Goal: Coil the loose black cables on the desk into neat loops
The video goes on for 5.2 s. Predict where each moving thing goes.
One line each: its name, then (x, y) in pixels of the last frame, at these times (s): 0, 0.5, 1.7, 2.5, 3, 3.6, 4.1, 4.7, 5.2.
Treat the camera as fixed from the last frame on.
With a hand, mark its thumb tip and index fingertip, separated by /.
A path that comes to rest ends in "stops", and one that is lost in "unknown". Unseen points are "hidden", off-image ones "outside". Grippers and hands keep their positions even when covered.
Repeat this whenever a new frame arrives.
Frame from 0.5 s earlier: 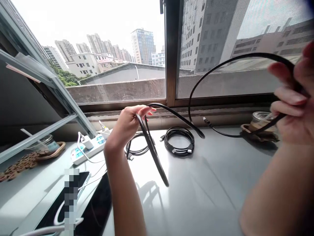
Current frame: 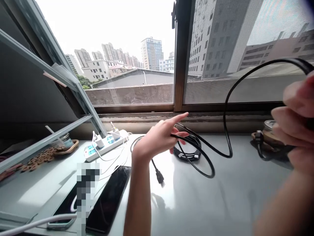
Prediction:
thick black cable: (226, 131) (208, 125) (213, 135) (207, 130) (204, 109) (232, 109) (200, 104) (200, 121) (214, 124)
left hand: (176, 139)/(189, 114) (191, 116)/(192, 89) (186, 101)/(185, 126) (185, 103)/(177, 126) (166, 96)/(159, 124) (211, 123)/(216, 151) (175, 100)/(176, 110) (181, 105)/(183, 107) (199, 101)/(195, 115)

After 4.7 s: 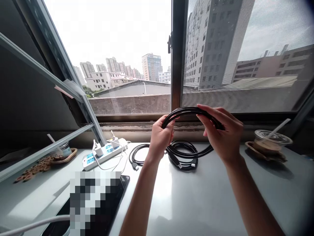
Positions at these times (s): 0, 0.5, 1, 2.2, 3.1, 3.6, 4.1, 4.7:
thick black cable: (192, 131) (203, 134) (192, 132) (194, 144) (209, 127) (210, 127) (191, 130) (194, 141)
left hand: (176, 117)/(178, 119) (189, 115)/(188, 126) (180, 111)/(172, 125) (174, 109)/(172, 133) (195, 122)/(193, 132) (190, 127)/(189, 144) (174, 122)/(174, 136) (177, 129)/(171, 146)
right hand: (201, 117)/(197, 107) (210, 112)/(209, 105) (201, 119)/(207, 131) (193, 127)/(190, 121) (230, 107)/(235, 97) (229, 110)/(233, 101) (204, 115)/(204, 106) (200, 125)/(196, 112)

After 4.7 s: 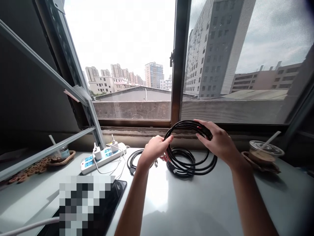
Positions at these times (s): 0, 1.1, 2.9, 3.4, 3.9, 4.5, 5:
thick black cable: (191, 147) (184, 161) (181, 162) stops
thinner black cable: (135, 161) (135, 161) (135, 161) (140, 162) (141, 149) (161, 132) (217, 139)
left hand: (176, 136)/(169, 152) (182, 156)/(173, 146) unknown
right hand: (197, 133)/(194, 120) (187, 153)/(190, 150) unknown

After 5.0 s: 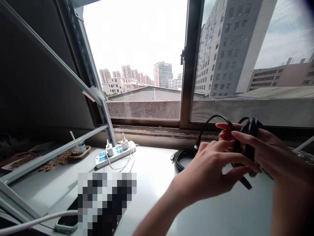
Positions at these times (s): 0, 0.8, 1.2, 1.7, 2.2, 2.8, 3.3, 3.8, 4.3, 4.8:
thinner black cable: (238, 141) (235, 140) (234, 124) (198, 130) (183, 118) (192, 132) (186, 138) (179, 133) (189, 134) (206, 133)
left hand: (250, 170)/(257, 169) (219, 144)/(209, 149) (209, 130)/(211, 141) (192, 125)/(200, 131) (131, 113)/(137, 119) (101, 122)/(113, 131) (121, 116)/(129, 135) (133, 115)/(137, 144) (168, 119)/(166, 154) (186, 124)/(194, 137)
right hand: (228, 130)/(218, 128) (221, 130)/(222, 133) (214, 124)/(216, 128) (200, 129)/(187, 134) (246, 114)/(243, 135) (291, 114)/(287, 116) (299, 108)/(288, 125) (227, 122)/(219, 119) (200, 127)/(195, 122) (216, 123)/(217, 115)

